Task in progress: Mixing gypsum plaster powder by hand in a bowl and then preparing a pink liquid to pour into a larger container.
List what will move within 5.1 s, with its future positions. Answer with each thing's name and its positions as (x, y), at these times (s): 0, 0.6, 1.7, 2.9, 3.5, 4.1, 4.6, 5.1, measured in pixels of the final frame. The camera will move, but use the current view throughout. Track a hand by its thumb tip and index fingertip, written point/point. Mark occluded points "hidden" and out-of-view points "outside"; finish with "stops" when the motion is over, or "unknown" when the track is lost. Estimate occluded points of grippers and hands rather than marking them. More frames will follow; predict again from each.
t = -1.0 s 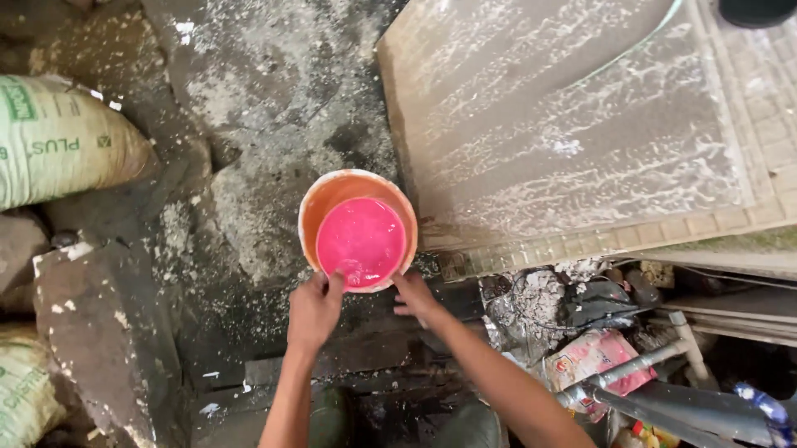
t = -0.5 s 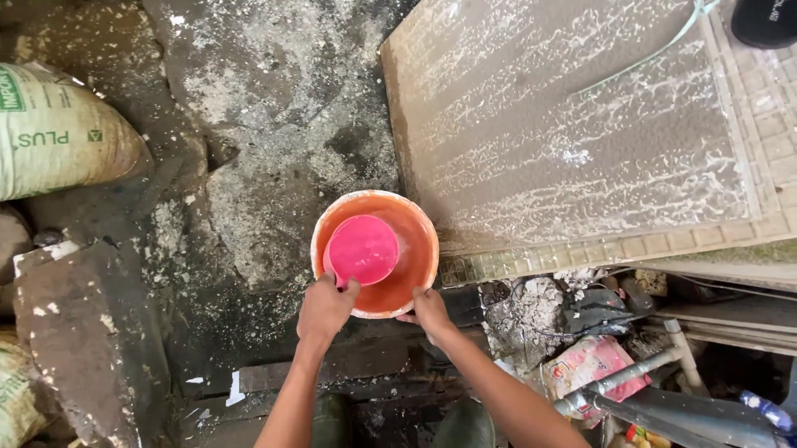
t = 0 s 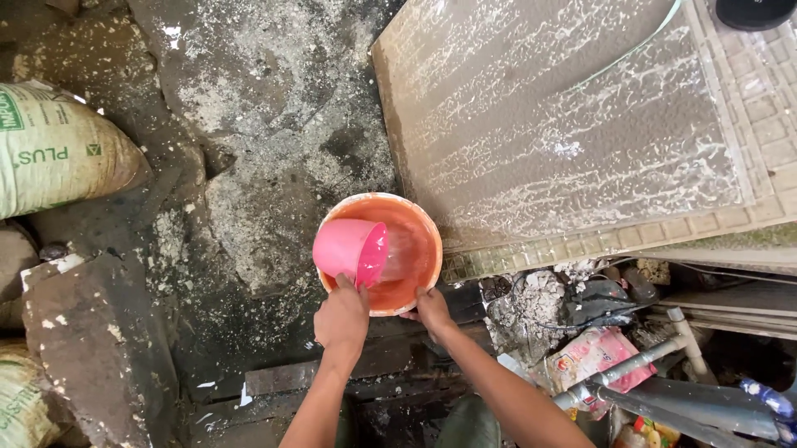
pink plastic water dipper: (351, 251) (336, 220) (541, 295) (544, 305) (541, 307) stops
black tap handle: hidden (764, 423) (574, 326) (590, 343) (582, 338) (580, 342) (585, 346) (591, 351)
left hand: (359, 289)/(345, 288) (339, 273)/(326, 269) (500, 330)/(492, 336) (507, 343)/(497, 351) (500, 337)/(491, 349) stops
right hand: (418, 286)/(416, 289) (439, 272)/(449, 260) (593, 325)/(609, 358) (644, 376)/(623, 341) (635, 371)/(615, 336) (633, 377)/(615, 341) (641, 379)/(618, 343) (646, 381)/(623, 347)

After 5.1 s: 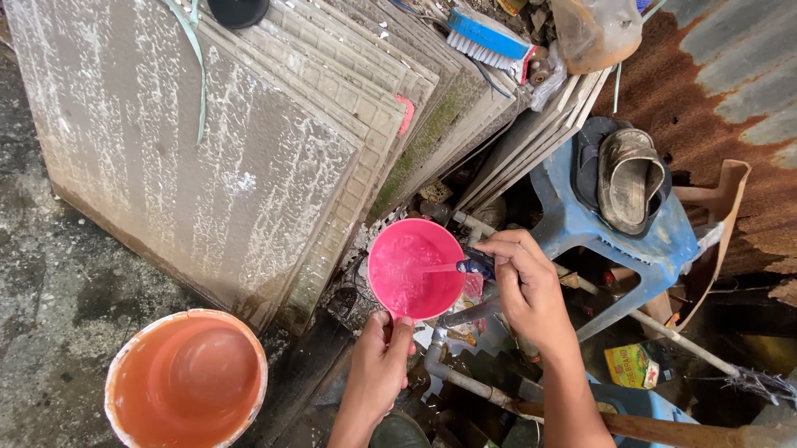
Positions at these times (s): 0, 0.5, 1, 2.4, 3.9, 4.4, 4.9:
pink plastic water dipper: (417, 269) (414, 269) (414, 268) (180, 397) (196, 262) outside outside
orange bucket with white-crusted rim: (187, 381) (187, 381) (187, 381) (243, 348) (152, 382) stops
black tap handle: (479, 260) (478, 260) (485, 264) hidden (510, 261) (510, 261) hidden
left hand: (406, 319)/(410, 330) (405, 318)/(408, 330) (404, 317)/(407, 329) (226, 426)/(230, 442) (239, 333)/(229, 304) (315, 55)/(324, 8) (208, 333)/(182, 324)
right hand: (506, 258)/(476, 249) (504, 259)/(474, 249) (509, 267)/(485, 291) (319, 320)/(306, 322) (326, 283)/(318, 287) (345, 315)/(335, 316) (313, 292)/(312, 280)

